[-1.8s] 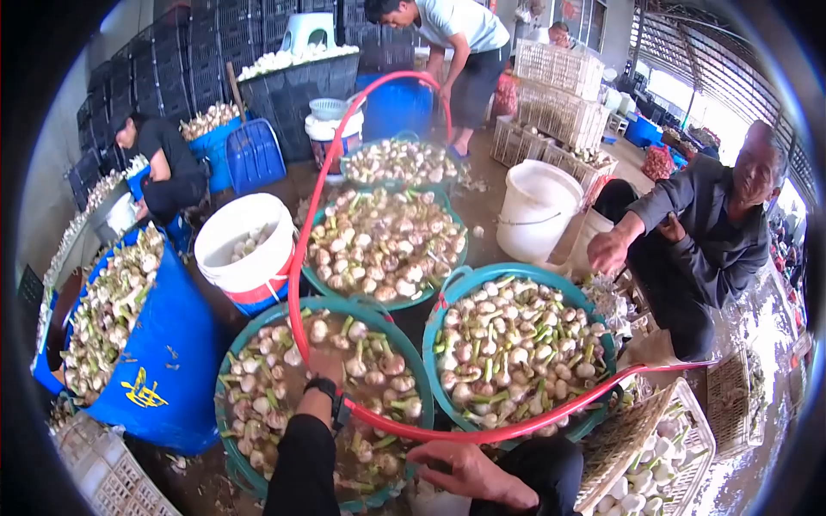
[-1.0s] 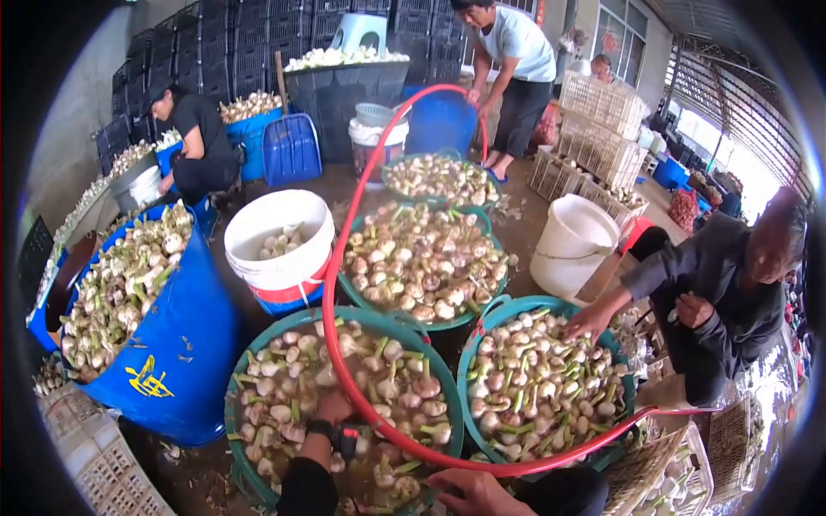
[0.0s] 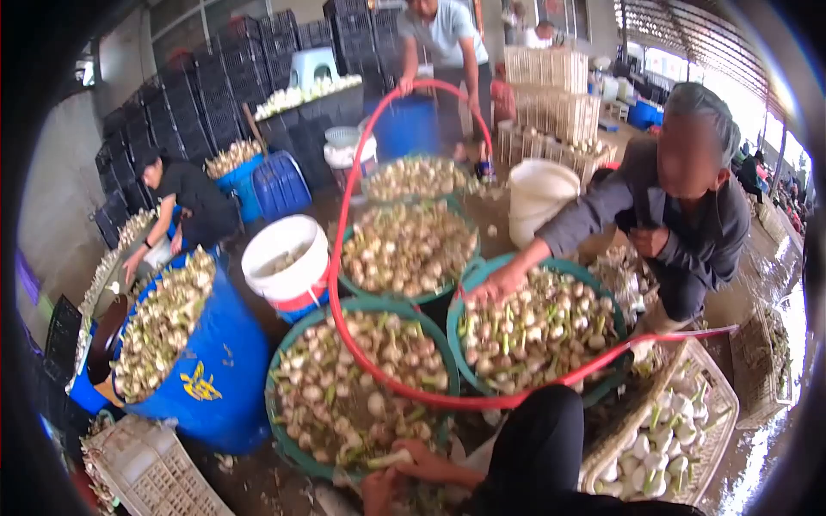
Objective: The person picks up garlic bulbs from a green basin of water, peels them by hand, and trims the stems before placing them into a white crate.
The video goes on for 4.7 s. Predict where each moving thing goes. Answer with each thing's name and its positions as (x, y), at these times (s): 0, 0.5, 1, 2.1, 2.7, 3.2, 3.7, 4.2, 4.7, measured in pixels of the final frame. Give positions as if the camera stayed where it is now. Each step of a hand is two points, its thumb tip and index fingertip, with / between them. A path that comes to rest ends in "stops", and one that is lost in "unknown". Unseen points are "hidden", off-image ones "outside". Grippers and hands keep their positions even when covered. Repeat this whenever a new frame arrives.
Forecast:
garlic bulb with green stem: (398, 458) (406, 450) (406, 453) (414, 464) (421, 484) (419, 465) outside (421, 501) (424, 509)
left hand: (393, 464)/(398, 464) (397, 459)/(400, 454) (394, 453)/(392, 449) (393, 458)/(390, 462) (331, 457)/(334, 462) (403, 470)/(401, 468) outside outside/(401, 515) (349, 495)/(341, 499)
right hand: (398, 464)/(394, 445) (412, 460)/(408, 434) (416, 442)/(406, 438) (419, 451)/(406, 457) (421, 475)/(409, 484) (420, 468)/(414, 459) outside outside/(408, 503) outside/(410, 504)

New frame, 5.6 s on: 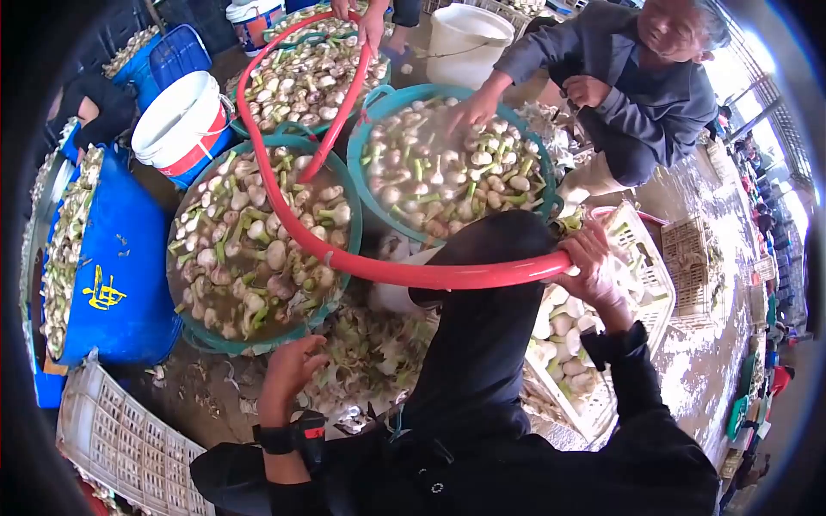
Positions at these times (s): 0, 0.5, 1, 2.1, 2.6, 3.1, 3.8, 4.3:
red water hose: (328, 255) (336, 243) (330, 276) (239, 265) stops
left hand: (321, 362)/(318, 344) (298, 379)/(292, 361) (197, 476)/(180, 458) (225, 253)/(200, 263) (187, 265)/(166, 260) (239, 259)/(223, 259) (204, 275)/(198, 271) (221, 286)/(218, 272)
right hand: (543, 277)/(565, 246) (549, 188)/(551, 169) (505, 201)/(501, 184) (271, 255)/(258, 245) (214, 272)/(195, 260) (249, 241)/(241, 224) (245, 249)/(240, 241) (267, 268)/(255, 261)

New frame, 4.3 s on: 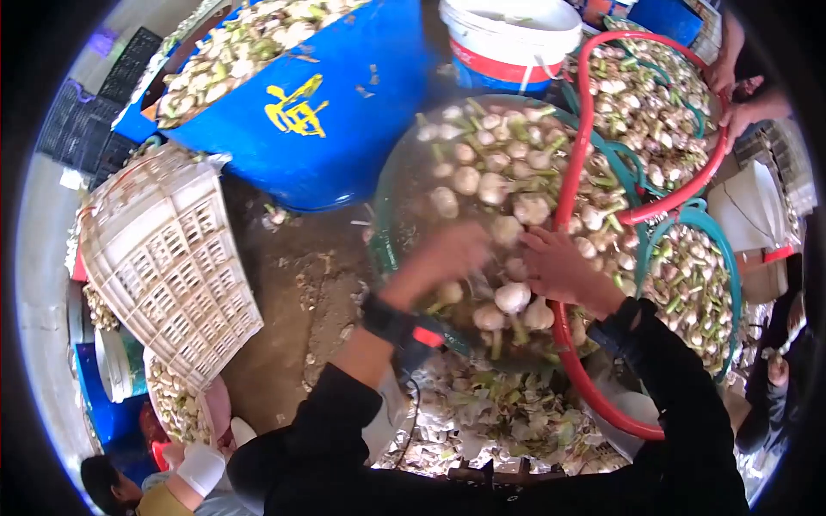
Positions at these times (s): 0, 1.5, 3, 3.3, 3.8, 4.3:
garlic bulb with green stem: hidden (564, 351) (550, 400) (556, 393) (566, 434) (616, 377)
left hand: (482, 261)/(485, 237) (548, 355)/(539, 359) (533, 377)/(526, 375) (530, 372)/(531, 368) (499, 347)/(487, 348) (469, 426)/(465, 422)
right hand: (534, 284)/(526, 261) (569, 355)/(572, 327) (561, 415)/(558, 384) (578, 410)/(564, 372) (575, 432)/(573, 406) (645, 377)/(634, 367)

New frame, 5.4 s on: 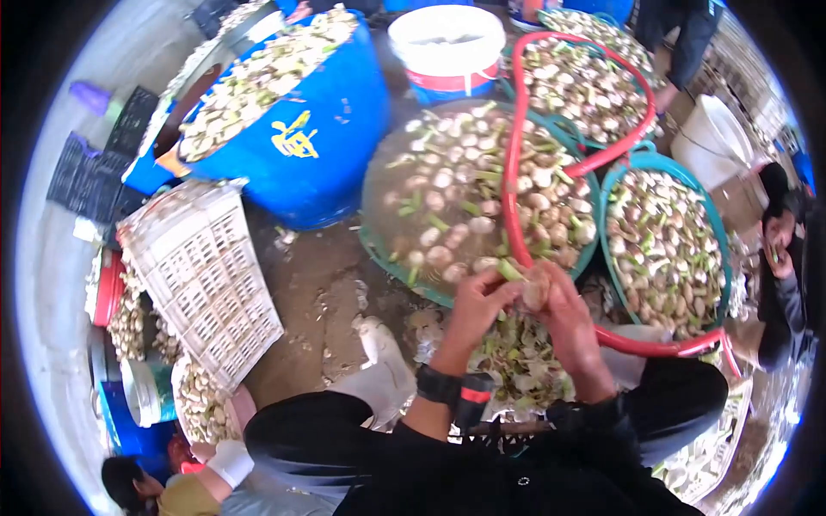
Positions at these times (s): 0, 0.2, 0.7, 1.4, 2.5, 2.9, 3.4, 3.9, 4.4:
garlic bulb with green stem: (533, 288) (524, 295) (533, 303) (533, 333) (537, 322) (525, 337) (536, 337) (541, 338) (542, 330)
left hand: (518, 283)/(520, 275) (518, 308)/(518, 307) (520, 312)/(522, 311) (503, 299)/(509, 301) (522, 312)/(516, 317) (501, 314)/(502, 315) (525, 344)/(527, 326) (524, 339)/(524, 334) (527, 337)/(524, 331)
right hand: (556, 288)/(545, 265) (529, 309)/(535, 277) (527, 326)/(545, 288) (545, 335)/(518, 324) (549, 313)/(537, 308) (535, 326)/(519, 323) (554, 317)/(529, 326) (563, 308)/(537, 334) (569, 299)/(537, 321)

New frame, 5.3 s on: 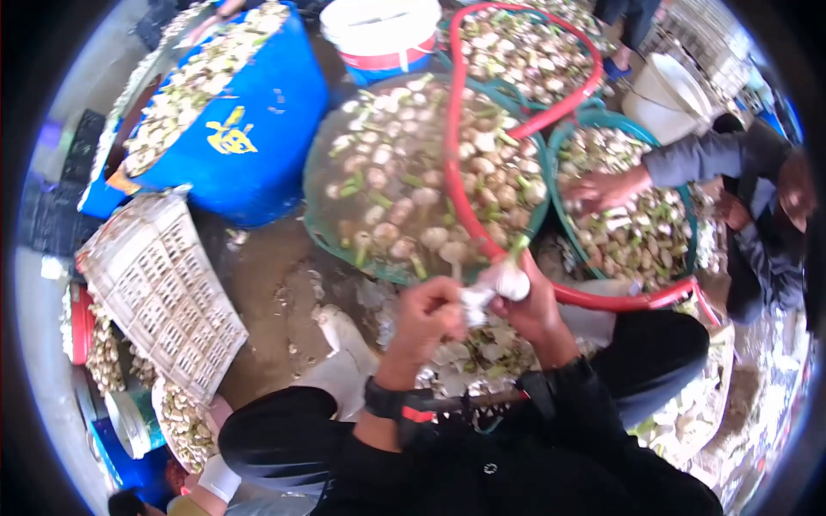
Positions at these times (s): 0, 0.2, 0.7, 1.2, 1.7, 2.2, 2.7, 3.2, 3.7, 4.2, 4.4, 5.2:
garlic bulb with green stem: hidden hidden hidden hidden hidden hidden hidden hidden hidden hidden (415, 184) (450, 243)
left hand: (463, 309)/(461, 311) (460, 349)/(452, 347) (458, 344)/(445, 323) (444, 225)/(437, 185) (413, 183)/(416, 162) (405, 241)/(417, 211) (399, 206)/(385, 170) (405, 227)/(403, 193) (406, 219)/(409, 214) (401, 216)/(405, 193) (400, 207)/(383, 190) (430, 244)/(432, 243)
right hand: (528, 253)/(498, 263) (528, 250)/(498, 263) (525, 256)/(506, 262) (725, 372)/(736, 358) (493, 199)/(486, 158) (484, 204)/(478, 193) (441, 190)/(420, 154) (448, 193)/(435, 182) (462, 216)/(451, 205) (471, 230)/(466, 224) (432, 197)/(430, 180) (445, 265)/(450, 221)

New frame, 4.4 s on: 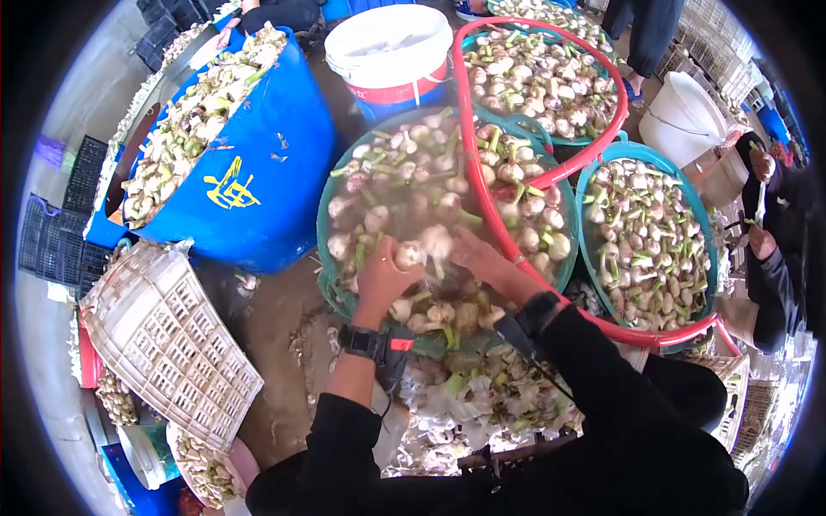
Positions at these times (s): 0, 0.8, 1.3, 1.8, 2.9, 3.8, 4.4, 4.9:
garlic bulb with green stem: (438, 243) (483, 328) (491, 333) (495, 345) (487, 361) (510, 366) (488, 400) (494, 381)
left hand: (424, 274)/(404, 255) (461, 328)/(462, 325) (475, 336)/(472, 329) (470, 336)/(467, 327) (447, 328)/(454, 329) (488, 366)/(486, 358) (428, 381)/(418, 376) (484, 387)/(483, 382)
right hand: (456, 258)/(453, 236) (477, 355)/(483, 306) (486, 359)/(491, 309) (508, 356)/(496, 319) (508, 356)/(482, 346) (520, 355)/(502, 350) (489, 418)/(480, 399) (498, 396)/(496, 368)

